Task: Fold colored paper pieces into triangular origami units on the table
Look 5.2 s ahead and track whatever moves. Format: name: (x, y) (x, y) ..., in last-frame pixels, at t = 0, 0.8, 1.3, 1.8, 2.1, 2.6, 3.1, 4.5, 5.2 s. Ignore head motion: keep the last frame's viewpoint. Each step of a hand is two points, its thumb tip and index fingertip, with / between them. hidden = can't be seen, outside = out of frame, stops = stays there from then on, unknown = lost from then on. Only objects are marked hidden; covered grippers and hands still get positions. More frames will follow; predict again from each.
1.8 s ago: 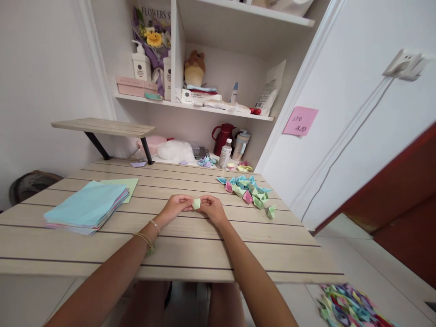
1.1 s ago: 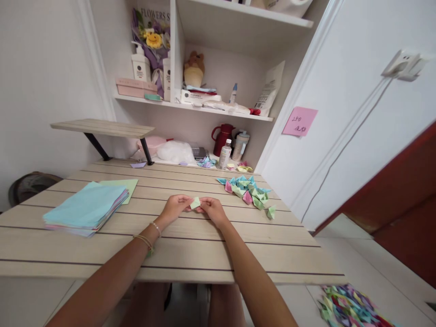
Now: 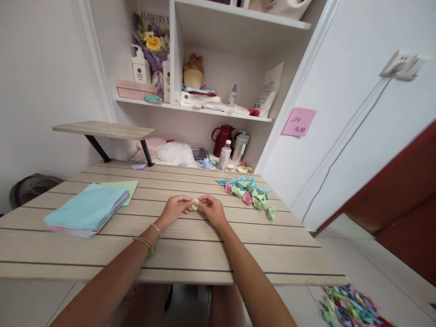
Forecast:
left hand: (195, 204)/(193, 202) (192, 201)/(192, 201) (191, 199)/(191, 200) (193, 203)/(193, 205) (193, 204)/(194, 205) (189, 197)/(190, 198) (195, 205)/(194, 201) (189, 197)/(191, 193) (188, 197)/(190, 188)

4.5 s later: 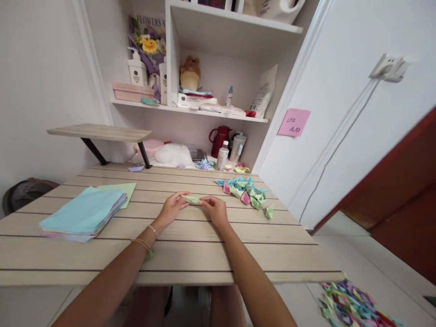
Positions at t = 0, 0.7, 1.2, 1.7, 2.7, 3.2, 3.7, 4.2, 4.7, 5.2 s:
light blue paper sheet: (83, 210) (83, 210) (83, 210) (79, 211) (194, 195) (196, 197) (193, 203) (197, 195) (207, 186) (205, 191)
left hand: (187, 198)/(189, 194) (187, 199)/(188, 189) (168, 197)/(170, 184) (122, 206)/(121, 205) (184, 192)/(182, 188) (184, 194)/(184, 193) (182, 193)/(182, 193) (186, 195)/(186, 193) (190, 200)/(195, 195) (200, 204)/(190, 188)

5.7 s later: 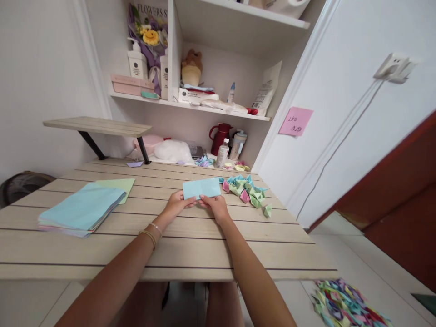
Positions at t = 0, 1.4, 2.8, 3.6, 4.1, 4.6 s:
light blue paper sheet: (202, 188) (200, 193) (193, 188) (197, 190) (196, 189) (191, 186)
left hand: (196, 199)/(194, 195) (198, 201)/(193, 187) (196, 198)/(194, 194) (195, 199)/(193, 191) (197, 198)/(186, 185) (194, 195)/(189, 189)

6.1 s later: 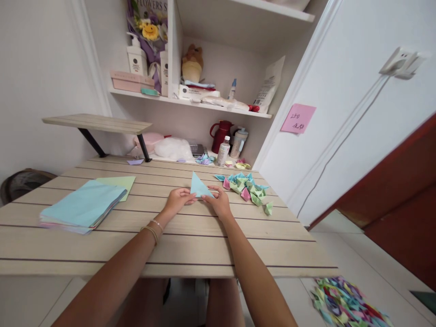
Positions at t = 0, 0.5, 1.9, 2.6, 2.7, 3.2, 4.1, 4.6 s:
light blue paper sheet: (200, 187) (199, 191) (195, 204) (200, 197) (200, 197) (198, 195) (197, 194) (200, 194)
right hand: (204, 197)/(209, 189) (208, 192)/(204, 191) (202, 204)/(200, 198) (207, 194)/(209, 191) (207, 194)/(209, 192) (202, 200)/(203, 192) stops

